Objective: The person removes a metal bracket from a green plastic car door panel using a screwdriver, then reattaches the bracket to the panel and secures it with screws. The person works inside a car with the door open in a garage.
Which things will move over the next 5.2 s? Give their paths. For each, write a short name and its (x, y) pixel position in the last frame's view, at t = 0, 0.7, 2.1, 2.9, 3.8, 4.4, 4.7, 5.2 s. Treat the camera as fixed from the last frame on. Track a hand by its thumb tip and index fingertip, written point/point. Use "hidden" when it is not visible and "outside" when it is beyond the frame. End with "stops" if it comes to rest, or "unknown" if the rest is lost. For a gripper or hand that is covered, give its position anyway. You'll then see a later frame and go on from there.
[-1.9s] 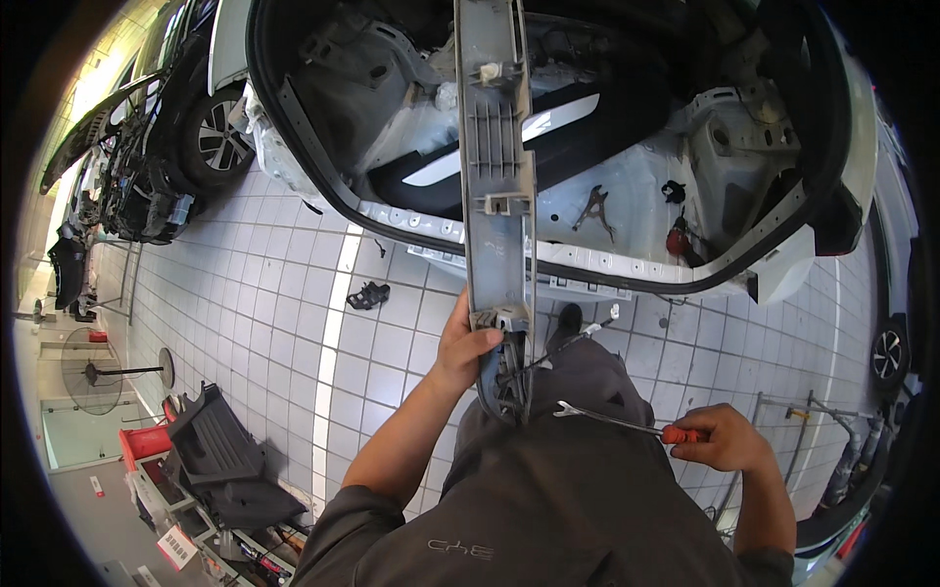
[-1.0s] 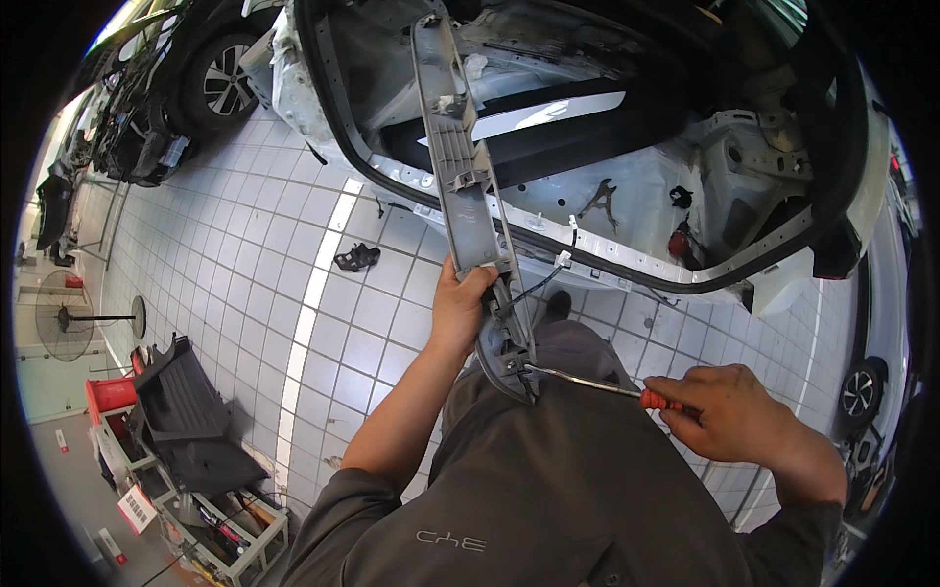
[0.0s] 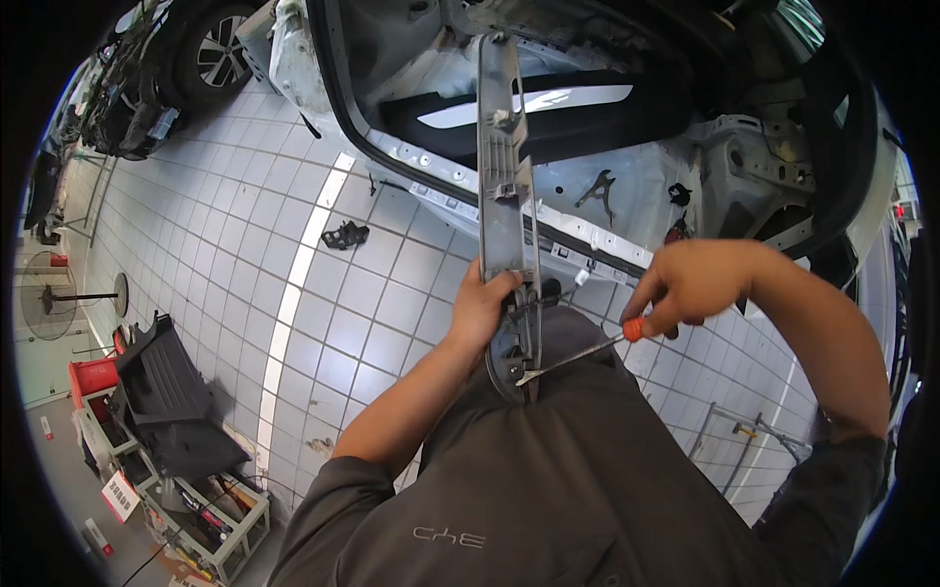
long gray plastic trim panel: (504, 183) (484, 172) (472, 185) (447, 192) (424, 170) (486, 111) (536, 108) (614, 53)
orange-handled pry tool: (605, 343) (634, 342) (468, 297) (673, 166) (632, 252) (686, 213) (701, 195) (688, 138)
small bracket module with wire: (526, 320) (521, 314) (514, 295) (612, 246) (616, 285) (694, 233) hidden hidden
left hand: (515, 273)/(510, 256) (504, 267)/(501, 242) (432, 274)/(505, 254) (453, 277)/(497, 281) (448, 275)/(468, 282) (499, 182)/(508, 193) (553, 157)/(556, 169) (593, 111)/(629, 125)
right hand: (652, 330)/(640, 324) (676, 327)/(665, 319) (520, 341)/(513, 302) (631, 241)/(631, 214) (622, 277)/(634, 263) (694, 239)/(694, 225) (698, 204)/(702, 193) (689, 142)/(686, 127)

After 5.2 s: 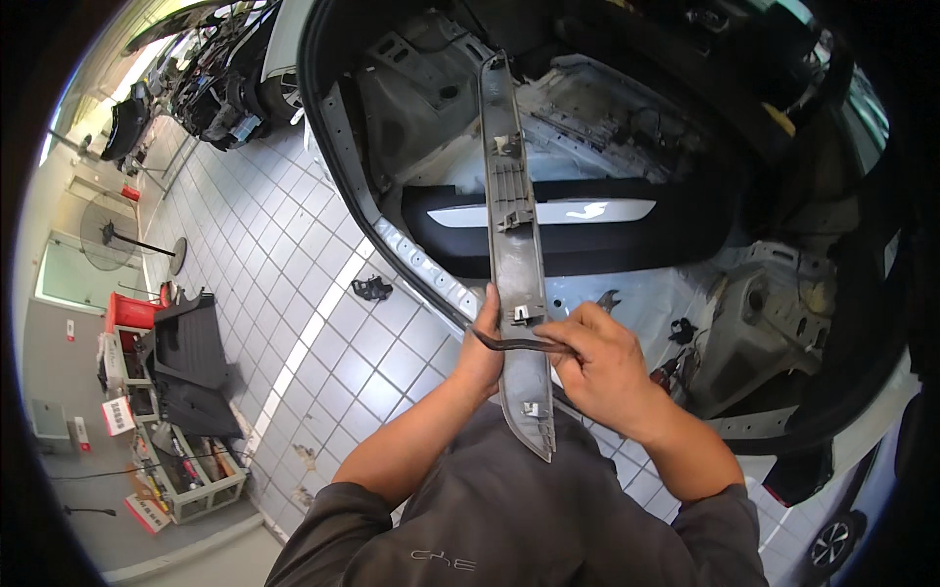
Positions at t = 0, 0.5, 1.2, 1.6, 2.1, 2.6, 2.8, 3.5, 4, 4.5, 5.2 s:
long gray plastic trim panel: (514, 220) (516, 188) (550, 206) (554, 230) (563, 251) (550, 278) (549, 276) (555, 281) (552, 274) (620, 359) (533, 434)
orange-handled pry tool: (546, 346) (519, 360) (519, 386) (598, 399) (523, 505) (494, 489) (610, 441) (589, 407) (535, 429) (605, 508) (550, 583)
small metal clips: hidden hidden hidden hidden hidden hidden hidden hidden hidden (458, 389) (386, 495)
left hand: (484, 285)/(538, 296) (454, 285)/(516, 287) (510, 313)/(535, 315) (516, 350)/(556, 345) (515, 388)/(539, 366) (505, 403)/(533, 385) (495, 413)/(534, 383) (488, 404)/(536, 378) (499, 364)/(527, 366) (426, 334)/(484, 372) (380, 486)/(394, 483)
right hand: (551, 349)/(546, 333) (536, 371)/(533, 342) (554, 404)/(551, 368) (548, 422)/(551, 402) (516, 488)/(519, 470) (508, 473)/(512, 461) (563, 429)/(567, 424) (551, 405)/(563, 382) (498, 440)/(505, 425) (565, 514)/(567, 497) outside/(535, 579)

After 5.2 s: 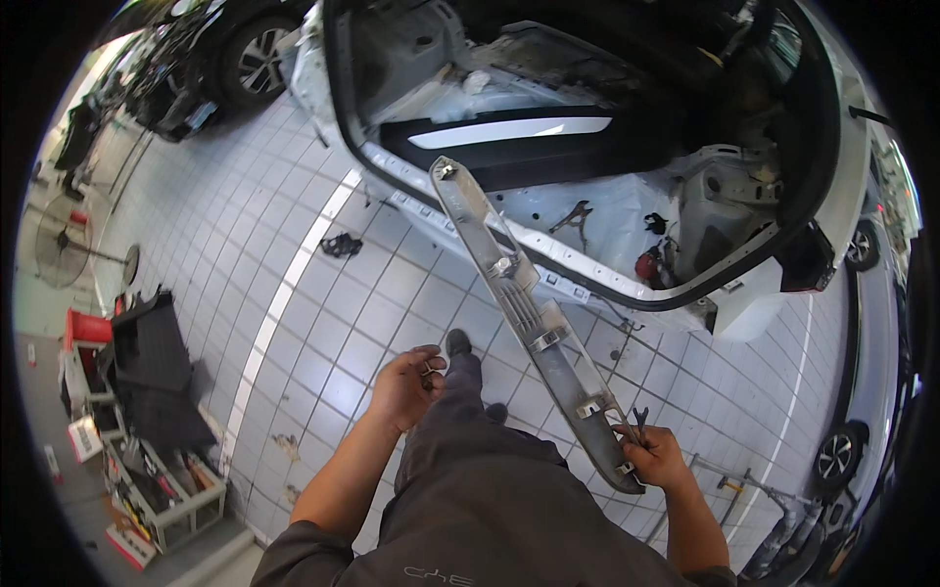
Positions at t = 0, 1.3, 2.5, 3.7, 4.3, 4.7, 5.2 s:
long gray plastic trim panel: (542, 336) (463, 402) (392, 340) stops
orange-handled pry tool: (642, 436) hidden hidden (666, 253) (658, 248) (623, 249) (605, 255)
small metal clips: (427, 368) (341, 487) hidden hidden hidden hidden hidden
left hand: (421, 354)/(435, 351) (342, 475)/(346, 468) (425, 391)/(428, 393) (521, 249)/(517, 249) (555, 248)/(553, 252) (546, 247)/(548, 250) (533, 232)/(537, 238)
right hand: (628, 449)/(622, 441) (469, 437)/(482, 437) (591, 409)/(592, 413) (664, 258)/(665, 261) (653, 248)/(657, 252) (621, 255)/(623, 259) (609, 264)/(604, 268)

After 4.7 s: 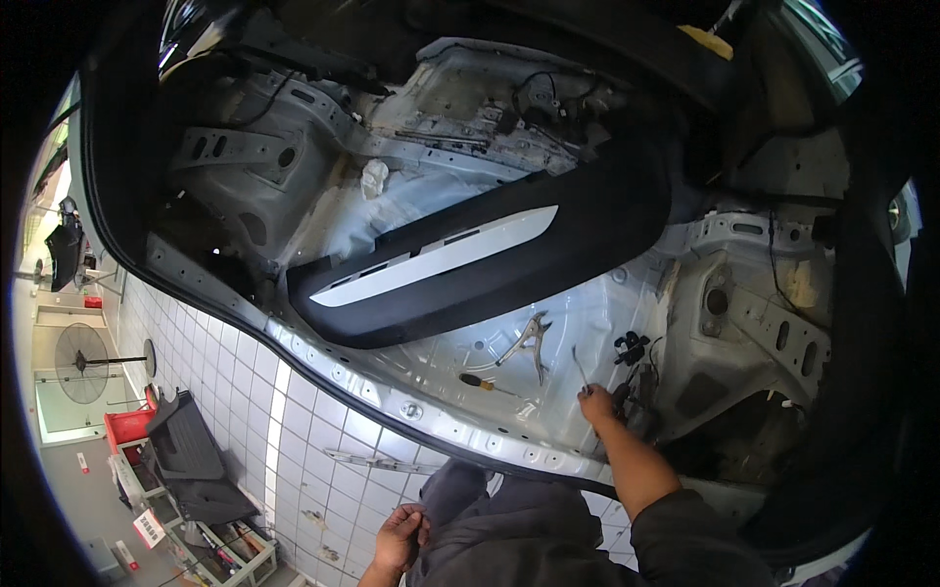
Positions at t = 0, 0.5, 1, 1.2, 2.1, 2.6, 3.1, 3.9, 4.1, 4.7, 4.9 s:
long green and white trim panel: (438, 258) (438, 258) (438, 258) (438, 258) (382, 272) (301, 484) (307, 576) (357, 585) (364, 582) (366, 582) (354, 585)
orange-handled pry tool: (585, 382) (528, 451) (361, 492) (353, 493) (351, 571) (358, 530) (343, 565) outside outside outside outside
left hand: (416, 513)/(423, 511) (407, 489)/(416, 489) (368, 479)/(381, 466) (349, 482)/(360, 466) (338, 550)/(353, 555) (340, 491)/(357, 496) (350, 583)/(365, 578) outside outside outside outside
right hand: (579, 393)/(585, 392) (527, 471)/(527, 463) (387, 513)/(379, 485) (442, 424)/(446, 410) (444, 265)/(435, 251) (328, 517)/(324, 512) outside outside outside outside outside

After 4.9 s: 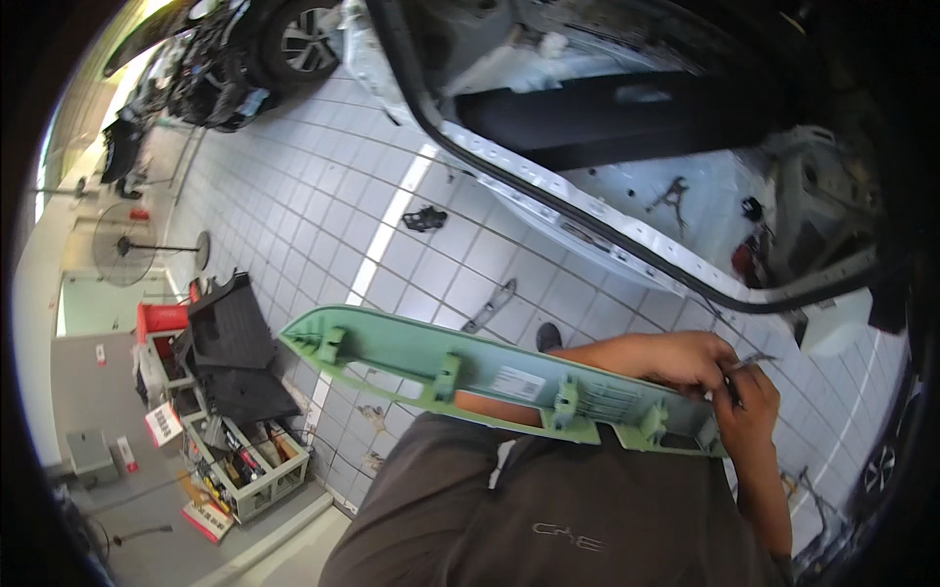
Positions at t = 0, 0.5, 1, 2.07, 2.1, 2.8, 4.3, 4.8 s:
long green and white trim panel: (543, 392) (555, 386) (605, 393) (626, 407) (623, 406) (634, 331) (711, 202) (714, 207)
orange-handled pry tool: (734, 367) (728, 368) (703, 321) (569, 360) (567, 358) (610, 274) (653, 112) (650, 118)
left hand: (712, 392)/(736, 380) (703, 392)/(737, 382) (706, 363)/(715, 352) (575, 397)/(598, 390) (570, 398)/(594, 392) (625, 307)/(637, 299) (670, 134)/(668, 141) (665, 134)/(666, 140)
right hand: (720, 384)/(726, 375) (782, 376)/(776, 373) (748, 369)/(736, 372) (758, 352)/(745, 358) (758, 352)/(745, 357) (795, 330)/(790, 334) (692, 342)/(707, 340) (687, 337)/(695, 310)

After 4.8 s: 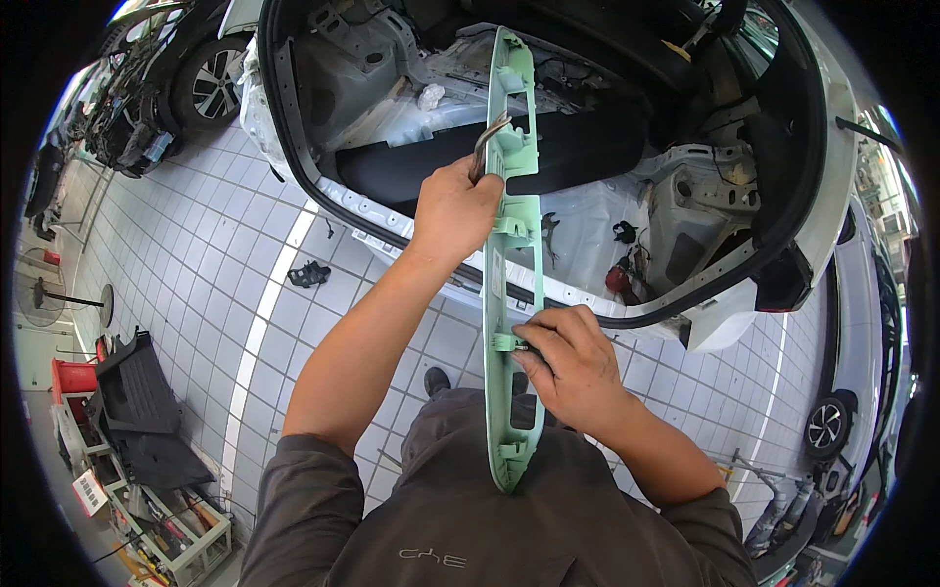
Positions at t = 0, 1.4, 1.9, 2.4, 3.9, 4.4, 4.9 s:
long green and white trim panel: (514, 238) (537, 297) (535, 301) (530, 297) (506, 300) (498, 296) (502, 290)
orange-handled pry tool: (479, 164) (510, 228) (525, 234) (515, 230) (479, 241) (471, 235) (473, 228)
left hand: (491, 178)/(496, 182) (539, 244)/(547, 238) (545, 250)/(548, 246) (538, 244)/(541, 238) (497, 250)/(498, 247) (499, 244)/(500, 235) (501, 240)/(505, 232)
right hand: (526, 357)/(525, 332) (583, 304)/(575, 302) (544, 261)/(517, 263) (536, 257)/(513, 256) (490, 477)/(482, 473) (485, 486)/(479, 478) (472, 484)/(461, 472)

